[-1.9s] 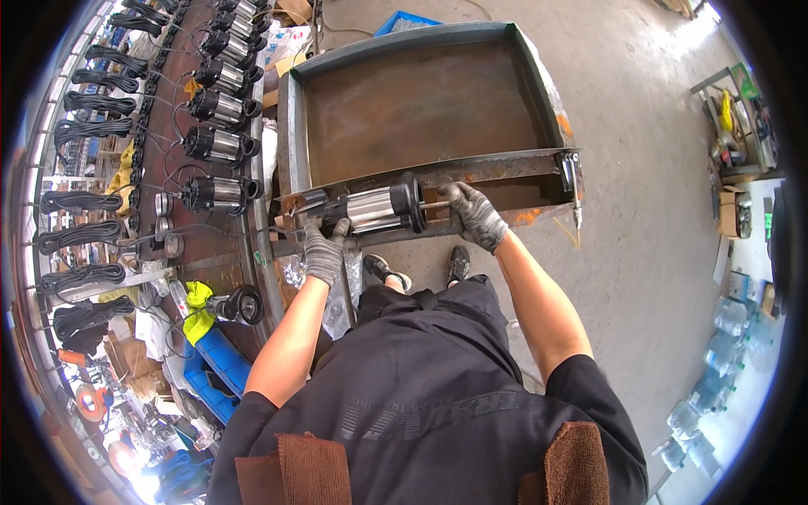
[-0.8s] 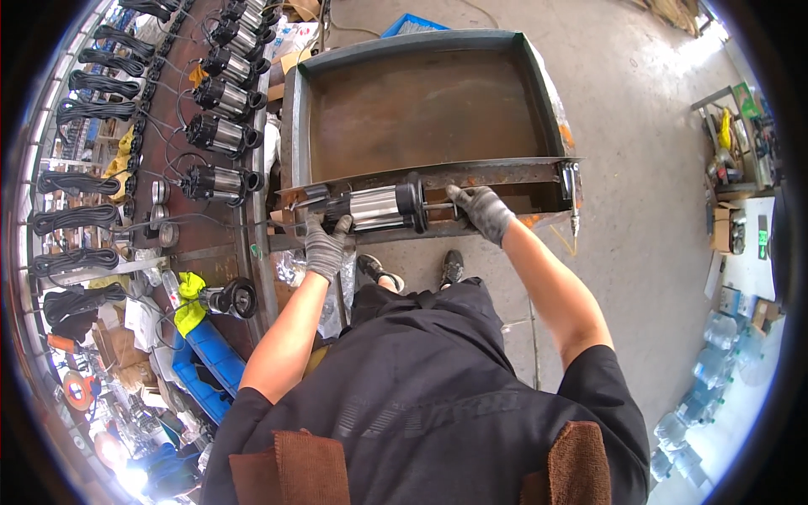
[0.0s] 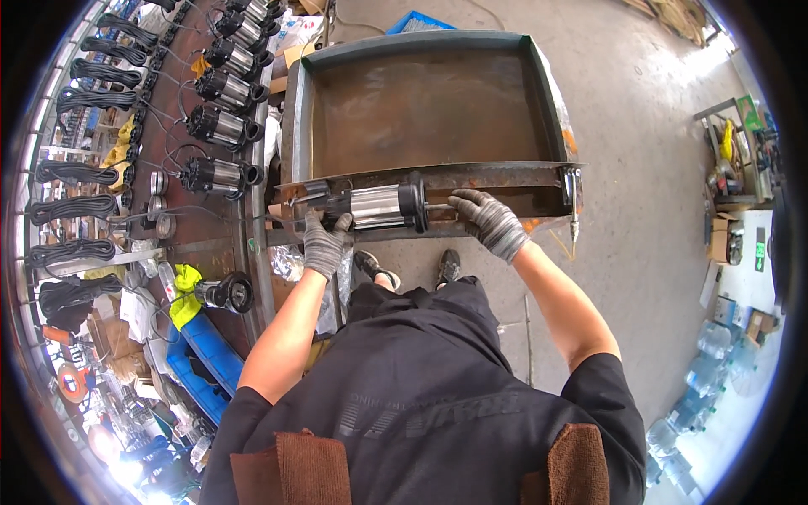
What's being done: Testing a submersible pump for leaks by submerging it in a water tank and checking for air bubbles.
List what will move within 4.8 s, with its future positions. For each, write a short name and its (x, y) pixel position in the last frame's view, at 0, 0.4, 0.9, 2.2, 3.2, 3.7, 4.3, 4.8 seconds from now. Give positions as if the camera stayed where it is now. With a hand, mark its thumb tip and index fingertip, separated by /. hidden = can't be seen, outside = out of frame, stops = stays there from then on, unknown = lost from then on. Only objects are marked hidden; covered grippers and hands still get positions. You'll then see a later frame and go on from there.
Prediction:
metal air chuck with hose: (576, 199) (576, 199) (576, 199) (478, 237) (503, 236) (571, 209) (550, 197) (550, 197)
left hand: (350, 218)/(325, 213) (351, 217)/(325, 212) (351, 216)/(329, 209) (347, 217)/(331, 215) (344, 216)/(331, 217) (338, 214)/(326, 212) (294, 202)/(300, 193) (301, 213)/(306, 212)
right hand: (463, 223)/(452, 200) (451, 205)/(452, 193) (449, 204)/(453, 205) (484, 200)/(479, 202) (504, 200)/(503, 197) (571, 176)/(575, 176) (391, 186)/(396, 175) (395, 179)/(404, 177)

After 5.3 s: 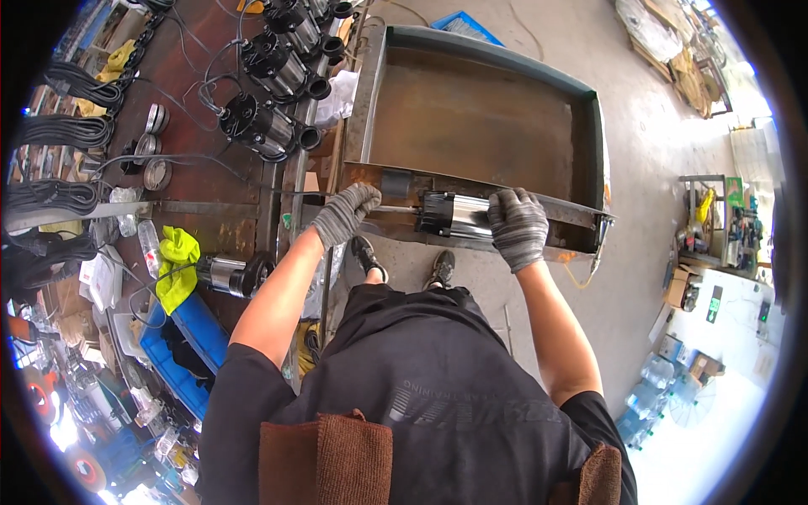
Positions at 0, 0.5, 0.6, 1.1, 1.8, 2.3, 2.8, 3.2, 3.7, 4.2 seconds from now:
left hand: (376, 199)/(380, 198) (380, 188)/(383, 206) (379, 185)/(388, 196) (384, 216)/(382, 198) (383, 214)/(385, 201) (375, 204)/(384, 182) (384, 217)/(384, 203) (381, 198)/(374, 219) (382, 225)/(383, 217) (366, 212)/(370, 182)
right hand: (496, 197)/(503, 198) (497, 197)/(503, 198) (497, 197)/(502, 198) (497, 198)/(503, 199) (496, 199)/(502, 199) (494, 200)/(500, 200) (495, 202)/(501, 200) (496, 201)/(500, 197) (494, 202)/(500, 200) (562, 208)/(566, 203)

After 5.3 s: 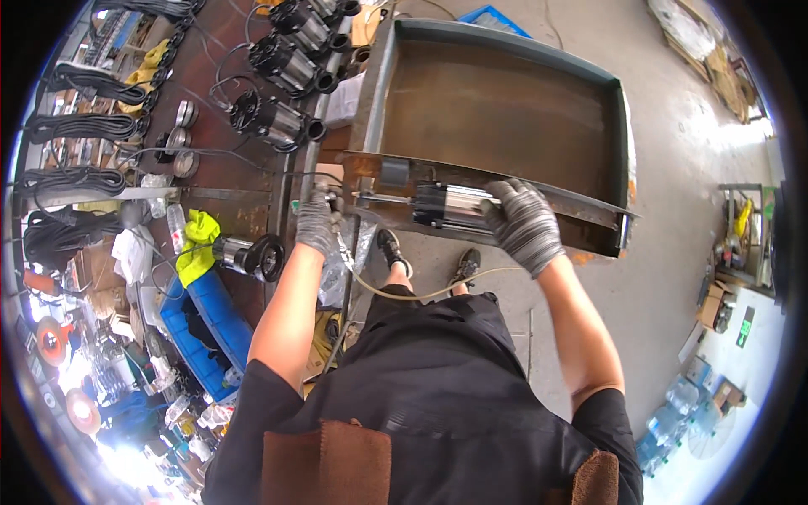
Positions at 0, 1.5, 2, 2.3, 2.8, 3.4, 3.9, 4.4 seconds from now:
steel and black submersible pump: (463, 208) (463, 207) (477, 210) (477, 210) (477, 210) (493, 189) (528, 131) (500, 132)
metal tube fitting with valve tip: (386, 198) (386, 198) (386, 198) (386, 198) (386, 198) (402, 166) (466, 112) (447, 121)
metal air chuck with hose: (338, 236) (352, 225) (460, 230) (607, 243) (624, 239) hidden hidden hidden
left hand: (325, 179)/(333, 195) (358, 181)/(365, 196) (448, 162)/(463, 173) (410, 179)/(415, 167) (303, 201)/(299, 191) (309, 192)/(309, 187) (396, 142)/(390, 141) (402, 131)/(394, 136)
right hand: (492, 201)/(496, 187) (489, 200)/(492, 190) (468, 262)/(478, 244) (595, 270)/(600, 269) (617, 246)/(631, 244) (549, 188)/(544, 188) (561, 135)/(562, 132) (525, 133)/(529, 119)

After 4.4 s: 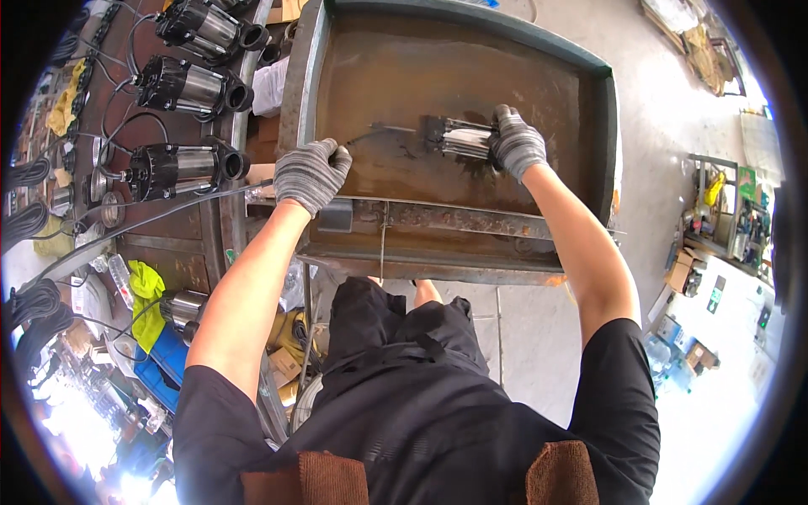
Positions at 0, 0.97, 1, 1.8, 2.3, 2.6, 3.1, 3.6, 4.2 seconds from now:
metal tube fitting with valve tip: (506, 153) (506, 153) (506, 153) (506, 153) (506, 153) (506, 153) (506, 153) (506, 153) (488, 158)
left hand: (341, 150)/(330, 157) (332, 145)/(318, 151) (331, 145)/(316, 151) (329, 142)/(316, 148) (330, 143)/(315, 148) (330, 143)/(315, 149) (327, 142)/(320, 133) (489, 141)/(479, 139) (460, 143)/(452, 133)
right hand: (497, 135)/(501, 117) (579, 176)/(579, 183) stops

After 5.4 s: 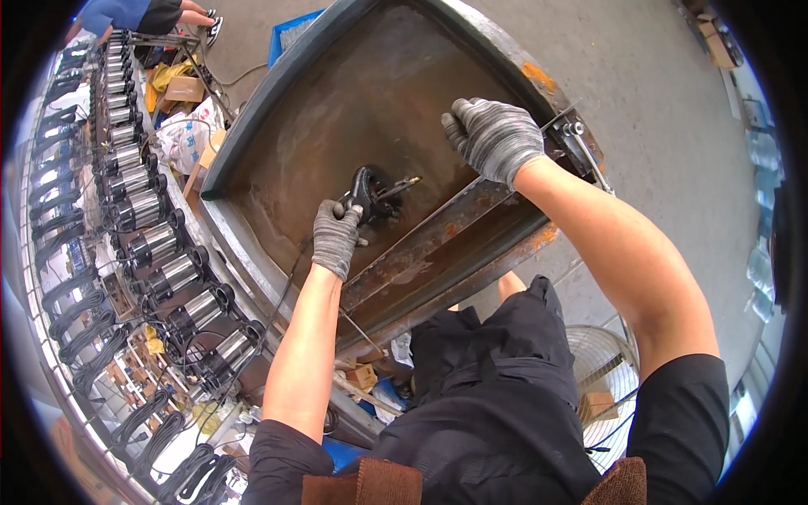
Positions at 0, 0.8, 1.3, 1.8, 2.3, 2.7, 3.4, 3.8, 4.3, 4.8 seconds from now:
steel and black submersible pump: (365, 198) (276, 349) (365, 337) stops
metal tube fitting with valve tip: (399, 188) (362, 287) (451, 273) (466, 244) (464, 260) (475, 247) (446, 292) (445, 294) (459, 275) (448, 294)
metal tube fitting with valve tip: hidden (253, 353) (317, 378) (333, 349) (334, 346) (334, 338) (319, 359) (320, 357) (315, 362) (302, 327)
left hand: (359, 206)/(345, 211) (328, 333)/(306, 343) (421, 322)/(399, 327) (321, 352)/(321, 341) (325, 338)/(320, 327) (321, 322)/(337, 321) (322, 343)/(317, 332) (316, 338)/(325, 329) (310, 344)/(318, 341) (299, 308)/(302, 312)
right hand: (453, 118)/(468, 122) (373, 287)/(370, 274) (447, 277)/(445, 271) (486, 248)/(464, 250) (453, 255)/(467, 245) (462, 231)/(468, 233) (460, 276)/(457, 270) (448, 279)/(444, 271) (460, 261)/(461, 257) (452, 268)/(438, 246)

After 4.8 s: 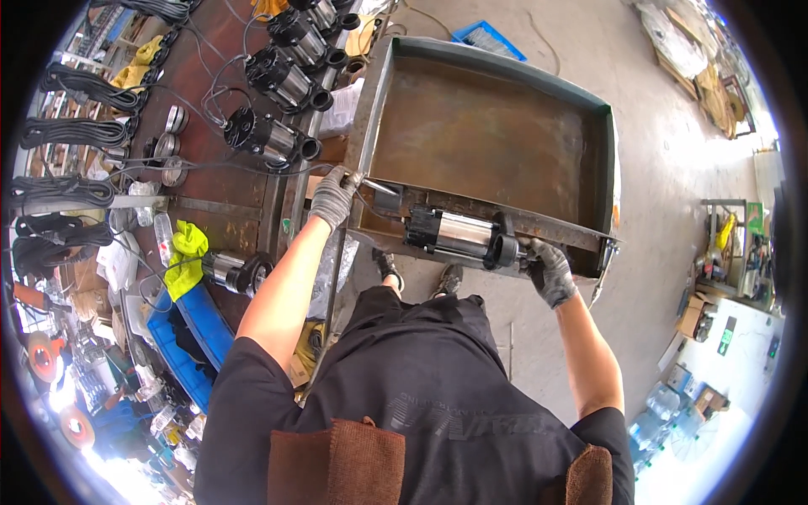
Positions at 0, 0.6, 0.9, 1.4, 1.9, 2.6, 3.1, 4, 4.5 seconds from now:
steel and black submersible pump: (462, 236) (462, 236) (466, 237) (555, 255) (526, 244) (465, 230) (230, 220) stops
steel and black submersible pump: (275, 139) (275, 139) (275, 139) (275, 139) (275, 139) (275, 139) (275, 139) (280, 168) (455, 233)
metal tube fitting with valve tip: (526, 258) (519, 253) (599, 256) (603, 252) (603, 252) hidden hidden hidden hidden
left hand: (361, 176)/(350, 181) (337, 184)/(327, 176) (363, 197)/(373, 185) (503, 223)/(518, 208) (502, 228)/(521, 214) (309, 198)/(325, 186) (152, 208)/(154, 198) (217, 155)/(245, 166) (373, 205)/(380, 212)
right hand: (532, 248)/(526, 233) (528, 262)/(526, 260) (583, 271)/(583, 272) (588, 270)/(596, 266) (551, 248)/(551, 241) (530, 241)/(520, 219) (253, 218)/(262, 218) (380, 211)/(386, 196) (500, 240)/(496, 221)

